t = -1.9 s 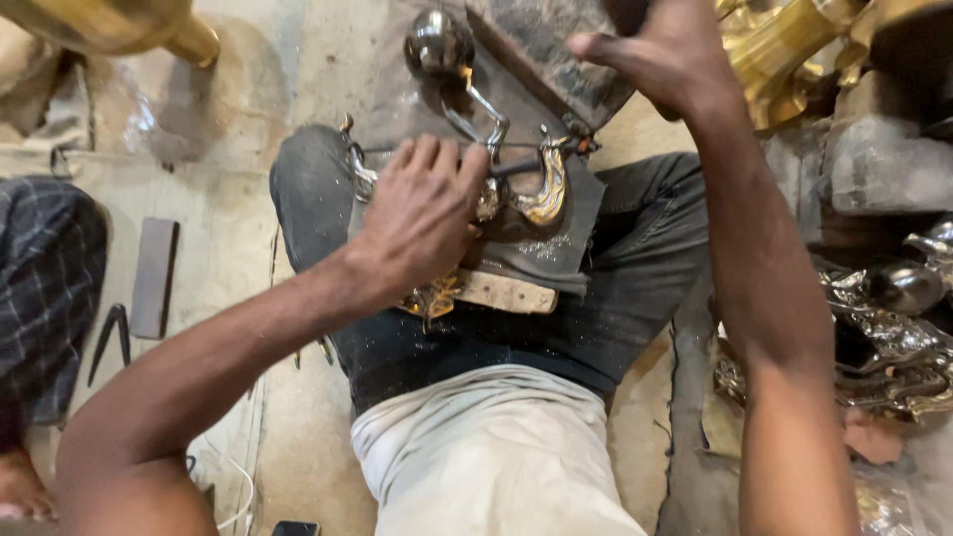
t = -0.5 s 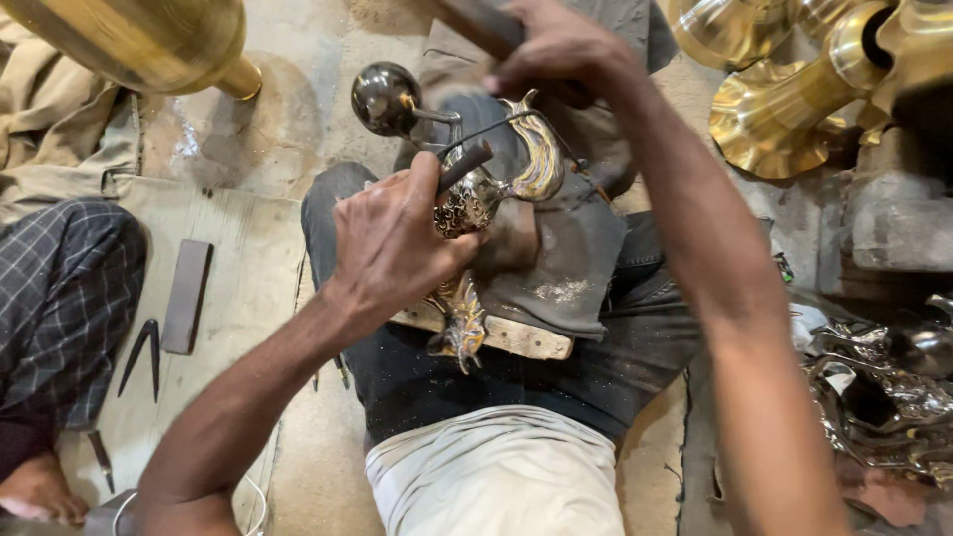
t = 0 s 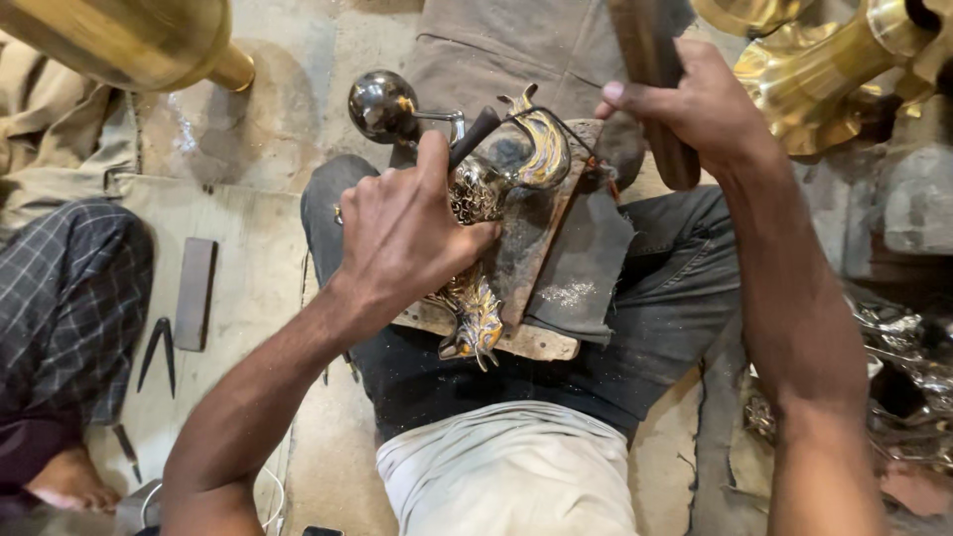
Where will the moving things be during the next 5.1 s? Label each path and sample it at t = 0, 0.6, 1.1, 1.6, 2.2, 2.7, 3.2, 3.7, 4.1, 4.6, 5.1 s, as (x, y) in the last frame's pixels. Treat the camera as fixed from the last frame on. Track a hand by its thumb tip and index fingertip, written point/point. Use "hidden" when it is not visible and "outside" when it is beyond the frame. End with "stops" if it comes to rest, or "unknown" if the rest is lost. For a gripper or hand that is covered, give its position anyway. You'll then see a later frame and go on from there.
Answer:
engraved metal horse figurine: (474, 197) (404, 224) (385, 244) stops
wooden mallet stick: (649, 67) (709, 131) (601, 157) (636, 121) (672, 124) (703, 126) (711, 121) (752, 116) (722, 117) (705, 92) (613, 96)
dark steel chisel: (471, 138) (362, 146) (389, 184) (434, 223) (480, 237) (483, 235) (486, 233) (489, 232) (481, 229) (472, 225) (455, 222)
left hand: (476, 224)/(433, 180) (415, 250)/(368, 175) (413, 224)/(411, 191) (440, 226)/(432, 203) (460, 233)/(467, 215) (443, 227)/(465, 211) (449, 222)/(472, 210) (457, 226)/(471, 211) (475, 226)/(485, 206) (450, 215)/(464, 204) (467, 225)/(459, 212)
right hand: (592, 88)/(603, 70) (644, 224)/(677, 208) (622, 234)/(659, 181) (740, 159)/(757, 108) (769, 107)/(789, 70) (781, 78)/(800, 59) (797, 69)/(808, 52) (801, 68)/(811, 48) (786, 59)/(793, 32) (785, 55)/(782, 28) (728, 69)/(706, 57)

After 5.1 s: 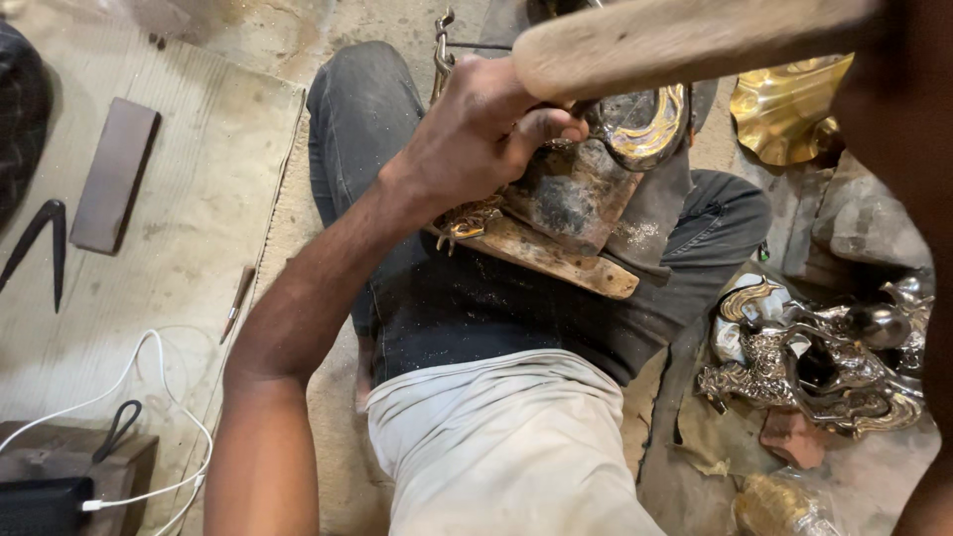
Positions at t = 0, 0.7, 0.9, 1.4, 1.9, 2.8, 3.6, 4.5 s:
wooden mallet stick: (722, 33) (642, 40) hidden hidden hidden (648, 56) (611, 60) (593, 72)
dark steel chisel: (578, 110) (572, 103) (578, 90) (570, 88) (566, 89) hidden hidden hidden
left hand: (583, 120)/(597, 94) (549, 107)/(574, 88) (564, 118)/(584, 62) (559, 115)/(580, 58) (559, 110)/(580, 54) (530, 117)/(557, 116) (528, 119)/(552, 111) (527, 122)/(558, 94)
right hand: (845, 26)/(841, 5) (808, 71)/(808, 57) (793, 62)/(798, 62) (796, 65)/(791, 49) (808, 53)/(797, 50) (830, 86)/(826, 60) (805, 65)/(789, 38) (788, 87)/(777, 63)

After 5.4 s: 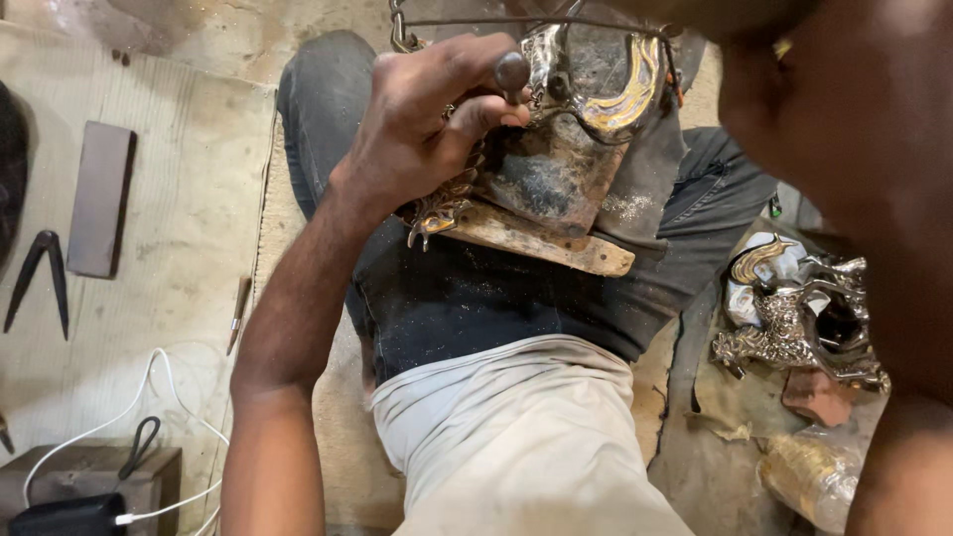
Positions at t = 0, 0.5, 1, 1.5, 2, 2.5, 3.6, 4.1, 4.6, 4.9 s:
wooden mallet stick: (700, 12) hidden hidden hidden hidden (666, 23) (615, 74) (760, 75) (594, 65) (598, 59)
dark steel chisel: (512, 83) (509, 79) (507, 72) (501, 59) (497, 60) (494, 79) hidden (525, 75) hidden hidden
left hand: (493, 110)/(502, 76) (501, 109)/(511, 67) (496, 109)/(503, 63) (503, 92)/(505, 35) (498, 102)/(494, 37) (492, 99)/(502, 53) (513, 107)/(528, 91) (516, 92)/(539, 34) (513, 81)/(527, 61) (519, 91)/(531, 67)
right hand: (755, 60)/(761, 30) (761, 56)/(767, 31) (764, 51)/(770, 35) (760, 56)/(763, 45) (759, 66)/(762, 60) (744, 49)/(747, 51) (723, 216)/(797, 101) (753, 176)/(839, 34) (725, 213)/(732, 96) (728, 224)/(746, 112)

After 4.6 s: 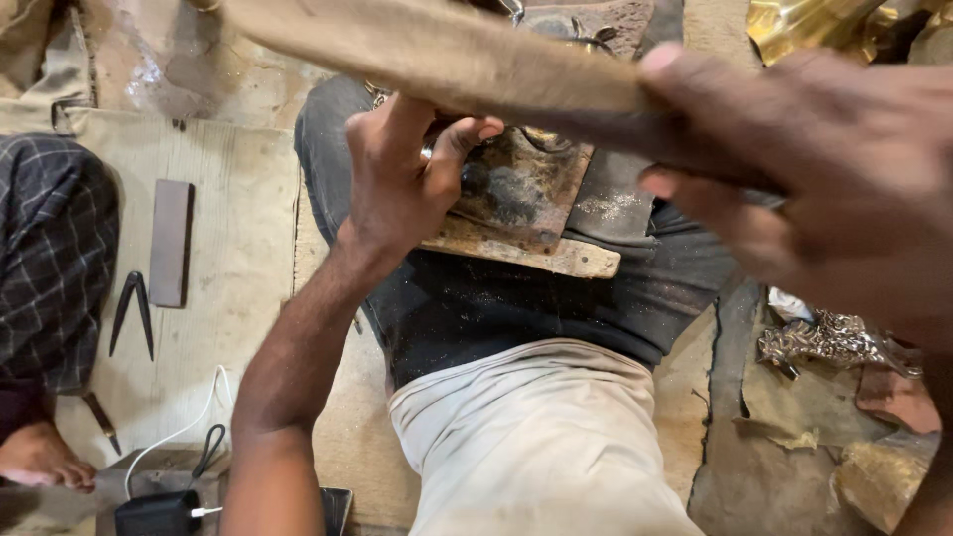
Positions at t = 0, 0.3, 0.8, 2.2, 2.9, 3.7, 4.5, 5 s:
wooden mallet stick: (514, 77) (504, 74) (551, 72) (499, 89) (505, 51) (478, 109) (470, 99) (570, 87)
left hand: (469, 99)/(473, 80) (472, 108)/(475, 85) (473, 107)/(471, 90) (469, 109)/(466, 90) (475, 120)/(449, 114) (450, 121)/(466, 95) (455, 125)/(468, 109) (428, 87)/(409, 58)
right hand: (672, 200)/(645, 87) (665, 211)/(648, 102) (666, 197)/(651, 87) (666, 211)/(643, 72) (674, 206)/(705, 86) (616, 252)/(655, 159) (597, 237)/(624, 141) (690, 254)/(755, 157)

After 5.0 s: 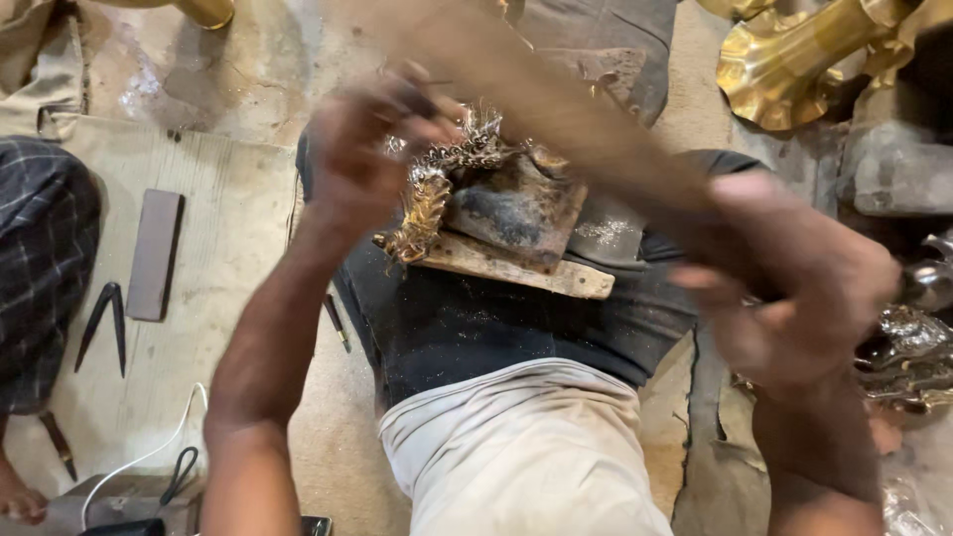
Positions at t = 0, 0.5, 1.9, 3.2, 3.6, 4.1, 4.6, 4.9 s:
engraved metal horse figurine: (462, 149) (462, 149) (489, 208) (524, 309) (481, 270) (394, 98) (468, 95) (502, 169)
wooden mallet stick: (573, 127) (686, 192) (655, 273) stops
dark steel chisel: (414, 101) (329, 47) hidden hidden hidden hidden hidden hidden
worn rectangular stone slab: (533, 171) (533, 171) (533, 171) (533, 171) (533, 171) (550, 129) (650, 1) (650, 1)
black cord with orange ties: (533, 79) (533, 79) outside (485, 59) outside outside stops
left hand: (440, 118)/(426, 92) (371, 90)/(353, 49) (446, 201)/(484, 169) (517, 326)/(560, 280) (507, 331)/(484, 216) (410, 82)/outside (449, 75)/outside (516, 118)/(483, 51)
right hand: (682, 282)/(740, 197) (649, 224)/(679, 201) outside/(576, 6) (500, 68)/(497, 86) outside (591, 189)/(453, 156) (548, 118)/(553, 42) (585, 176)/(607, 155)

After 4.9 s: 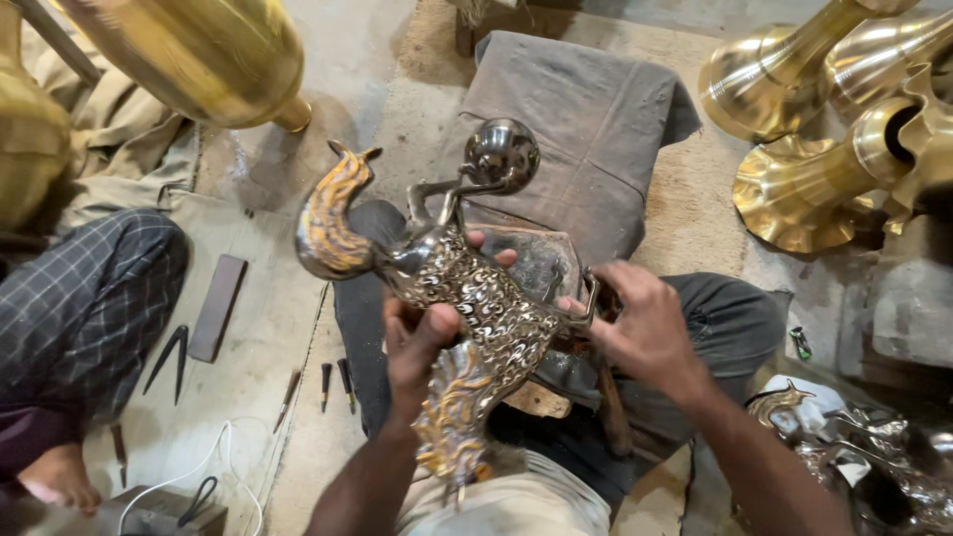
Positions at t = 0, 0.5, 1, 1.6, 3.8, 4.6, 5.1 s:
engraved metal horse figurine: (476, 305) (484, 332) (455, 381) (481, 362) (482, 285) (474, 290) (459, 326)
dark steel chisel: hidden hidden hidden hidden hidden (462, 250) (389, 273)
worn rectangular stone slab: (529, 268) (529, 268) (491, 270) (527, 168) (521, 154) (528, 159) (528, 159)
black cord with orange ties: (514, 217) hidden hidden (619, 133) hidden (554, 253) (532, 236)
left hand: (445, 309)/(450, 233) (452, 341)/(459, 269) (418, 401)/(445, 311) (459, 370)/(491, 291) unknown
right hand: (565, 305)/(593, 285) (672, 238)/(670, 213) (536, 335)/(529, 207) (616, 130)/(610, 118) (588, 123)/(556, 105) (610, 360)/(655, 305) (636, 235)/(647, 211)

